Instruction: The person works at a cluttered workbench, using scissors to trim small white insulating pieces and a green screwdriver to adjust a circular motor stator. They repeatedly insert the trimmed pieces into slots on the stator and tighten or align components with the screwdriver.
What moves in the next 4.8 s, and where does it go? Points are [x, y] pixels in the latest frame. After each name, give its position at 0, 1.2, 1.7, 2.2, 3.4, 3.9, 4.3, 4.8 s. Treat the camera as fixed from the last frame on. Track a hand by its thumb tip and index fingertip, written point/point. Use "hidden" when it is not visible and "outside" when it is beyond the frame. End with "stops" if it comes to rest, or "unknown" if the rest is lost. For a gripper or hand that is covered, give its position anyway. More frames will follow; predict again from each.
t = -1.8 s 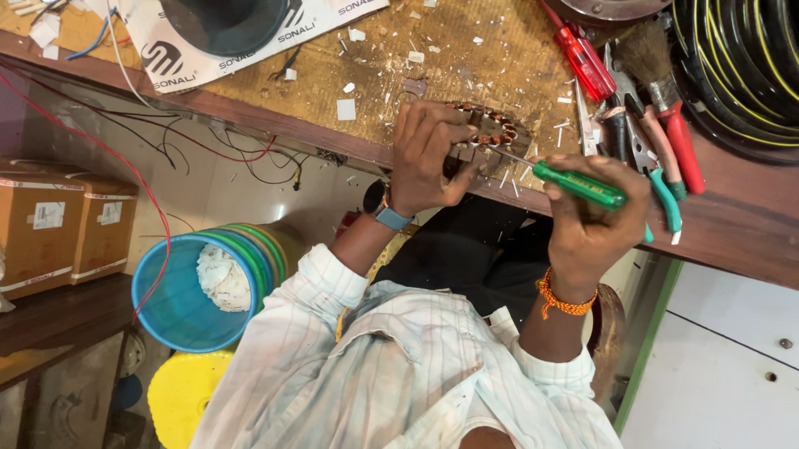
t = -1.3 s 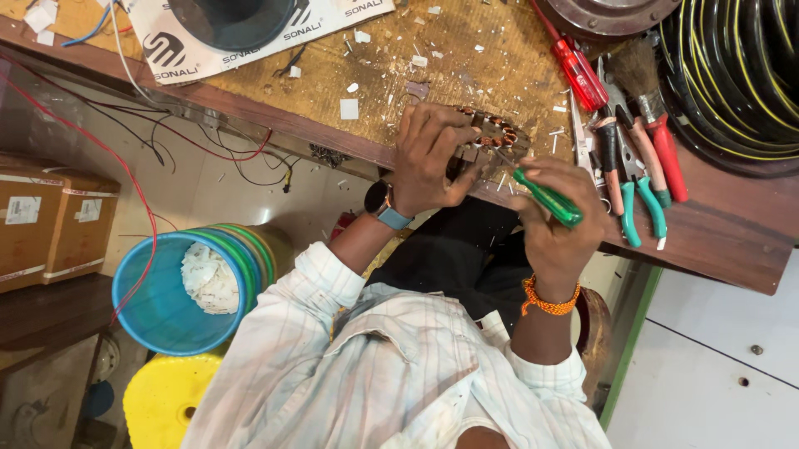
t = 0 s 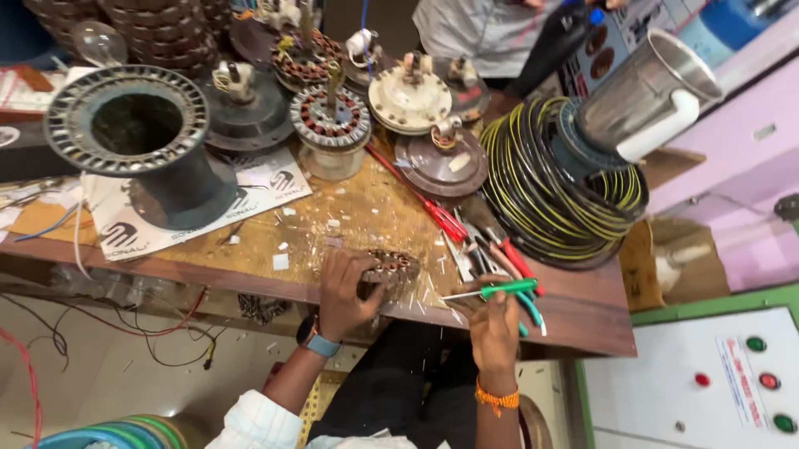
circular motor stator with shaft: [387, 271] [384, 275] [387, 273] [388, 273] [393, 276] [368, 261] [362, 272] [367, 270]
green-handled screwdriver: [497, 291] [494, 292] [486, 288] [486, 284] [456, 294] [441, 295] [458, 303] [472, 304]
left hand: [384, 284]/[373, 263] [389, 286]/[372, 267] [388, 287]/[373, 267] [392, 286]/[376, 267] [389, 287]/[342, 242] [378, 315]/[351, 234] [375, 322]/[344, 250] [368, 308]/[350, 244]
right hand: [500, 292]/[484, 279] [499, 293]/[478, 283] [488, 291]/[469, 281] [487, 287]/[467, 276] [448, 290]/[433, 284] [449, 302]/[435, 294] [463, 306]/[455, 296] [478, 306]/[466, 291]

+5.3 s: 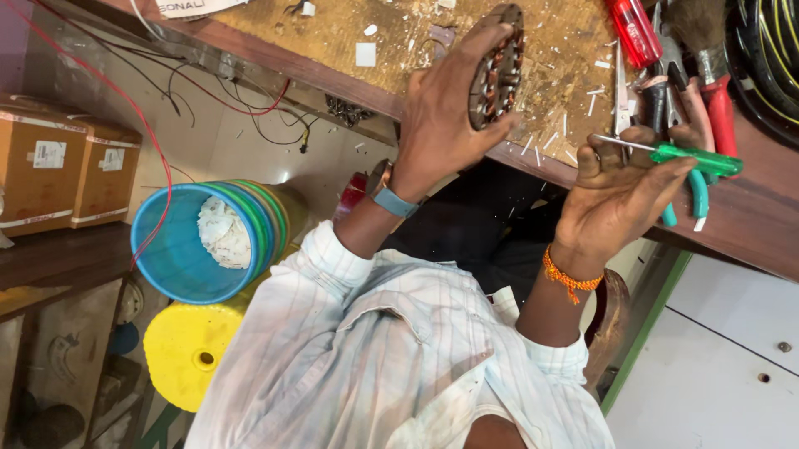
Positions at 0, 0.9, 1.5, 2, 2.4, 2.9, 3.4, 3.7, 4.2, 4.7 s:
circular motor stator with shaft: [496, 70] [537, 81] [543, 82] [534, 73] [554, 80] [551, 82] [552, 96] [553, 108] [573, 23] [591, 0]
green-handled screwdriver: [677, 156] [704, 172] [696, 158] [727, 141] [637, 128] [626, 134] [625, 148] [673, 168] [626, 23] [615, 42]
left hand: [520, 128]/[495, 31] [519, 154]/outside [515, 160]/[566, 8] [503, 160]/[556, 10] [531, 166]/[589, 10] [522, 164]/[588, 11] [515, 161]/[603, 27] [504, 148]/[614, 47] [537, 92]/[543, 33] outside
right hand: [684, 170]/[681, 132] [738, 178]/[725, 142] [713, 170]/[695, 138] [737, 165]/[729, 124] [653, 133]/[647, 101] [624, 144]/[630, 120] [623, 152]/[627, 124] [679, 169]/[674, 133] [605, 37]/[612, 38] [588, 67]/[618, 67]

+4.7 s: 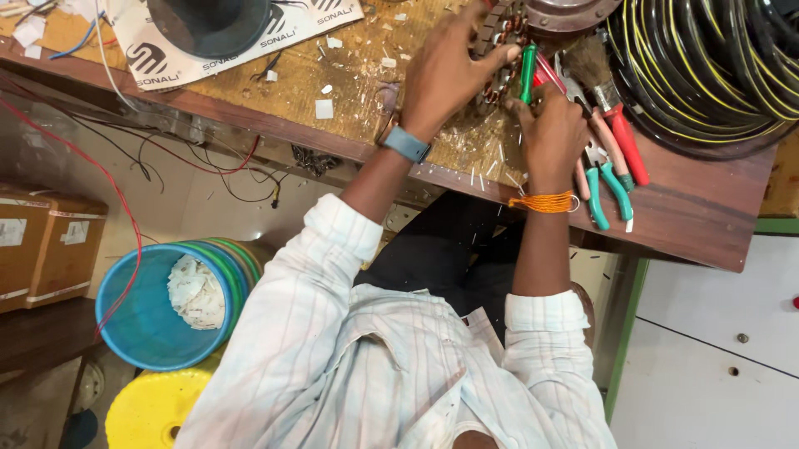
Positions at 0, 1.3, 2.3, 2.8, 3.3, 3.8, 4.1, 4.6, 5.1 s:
circular motor stator with shaft: [499, 52] [486, 124] [483, 137] [478, 136] [479, 144] [454, 104] [455, 105] [457, 114] [455, 114]
green-handled screwdriver: [527, 82] [498, 61] [498, 61] [498, 61] [498, 61] [498, 61] [515, 38] [567, 100] [540, 111]
left hand: [508, 51]/[476, 7] [467, 138]/[493, 129] [458, 146]/[481, 115] [454, 143]/[480, 123] [444, 144]/[472, 120] [434, 128]/[437, 86] [443, 129]/[444, 80] stops
right hand: [510, 104]/[534, 101] [519, 147]/[519, 136] [515, 100]/[517, 98] [492, 143]/[496, 133] [511, 86]/[507, 95] [506, 63]/[516, 44] [510, 52]/[513, 29] [574, 110]/[587, 88] [540, 118]/[566, 84]

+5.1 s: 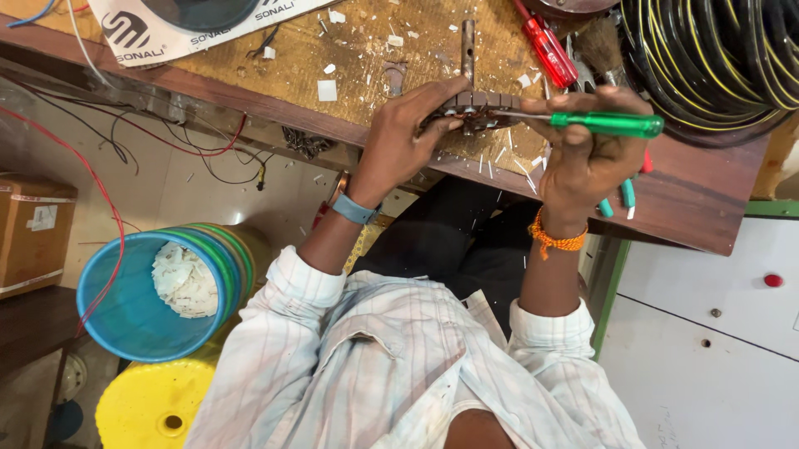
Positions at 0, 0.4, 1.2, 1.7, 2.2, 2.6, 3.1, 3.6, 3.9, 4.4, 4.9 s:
green-handled screwdriver: [587, 122] [607, 165] [519, 197] [452, 252] [661, 255] [597, 160] [569, 120] [560, 118] [565, 98] [542, 149] [579, 119]
left hand: [458, 124]/[468, 78] [463, 127]/[475, 82] [470, 121]/[474, 70] [479, 116]/[462, 64] [476, 132]/[470, 81] [483, 138]/[469, 92] [480, 129]/[476, 97] [483, 132]/[478, 96] [481, 127]/[479, 95] [471, 117]/[467, 84] [465, 119]/[459, 87]
right hand: [574, 123]/[603, 87] [562, 154]/[590, 118] [488, 166]/[500, 170] [431, 235]/[441, 222] [624, 234]/[643, 228] [556, 154]/[652, 109] [531, 123]/[565, 99] [524, 112]/[559, 98] [525, 100]/[558, 85] [507, 137]/[556, 114] [555, 113]/[639, 80]

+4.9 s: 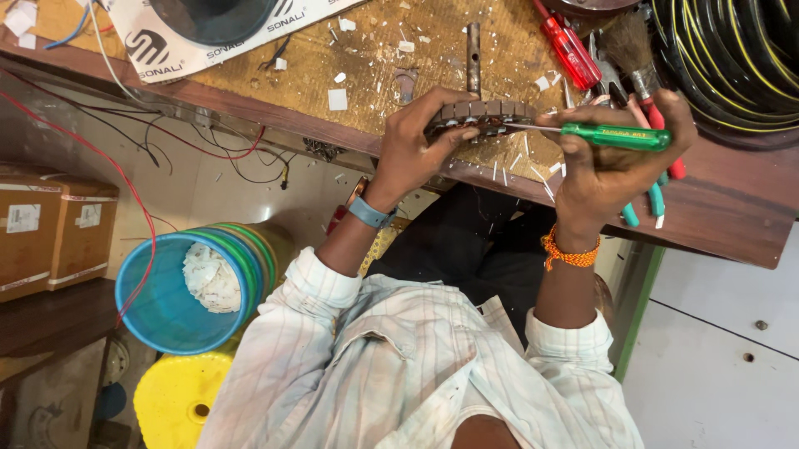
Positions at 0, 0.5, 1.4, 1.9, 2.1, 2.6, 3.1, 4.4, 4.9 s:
circular motor stator with shaft: [481, 117] [482, 122] [501, 119] [487, 122] [471, 134] [506, 122] [504, 135] [479, 157] [493, 163]
green-handled screwdriver: [594, 133] [583, 131] [594, 114] [530, 73] [536, 70] [554, 61] stops
left hand: [474, 132]/[469, 100] [474, 138]/[473, 103] [495, 121]/[497, 70] [499, 108]/[490, 55] [412, 97]/[377, 58] outside outside [461, 156]/[469, 137] [463, 162]/[480, 139]
right hand: [565, 130]/[659, 95] [557, 122]/[636, 92] [539, 114]/[551, 108] [541, 103]/[535, 87] [496, 112]/[501, 80] [544, 104]/[548, 67] [552, 117]/[552, 76] [497, 178]/[496, 141] [496, 182]/[502, 148]

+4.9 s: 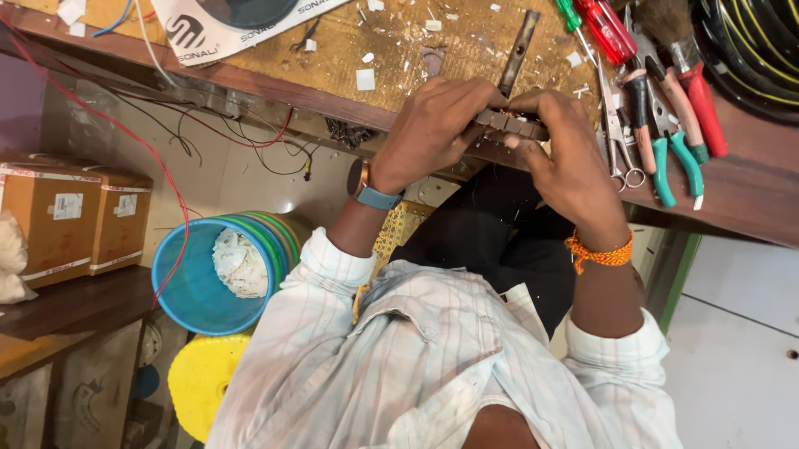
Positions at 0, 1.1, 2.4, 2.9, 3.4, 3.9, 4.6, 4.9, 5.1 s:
circular motor stator with shaft: [507, 123] [512, 95] [523, 97] [520, 96] [511, 97] [502, 99] [516, 96] stops
small white insulating piece: hidden [589, 58] [541, 118] [529, 104] [520, 103] [514, 110] [507, 102] [507, 101] hidden
left hand: [477, 125]/[493, 96] [483, 109]/[486, 61] [496, 114]/[510, 73] [490, 112]/[513, 71] [481, 112]/[511, 71] [507, 117]/[506, 63] [509, 122]/[504, 44] [509, 120]/[507, 45] [508, 116]/[512, 43]
right hand: [511, 144]/[517, 107] [589, 64]/[599, 57] [551, 114]/[559, 111] [544, 110]/[542, 101] [542, 111]/[531, 103] [526, 112]/[531, 109] [526, 104]/[515, 103] stops

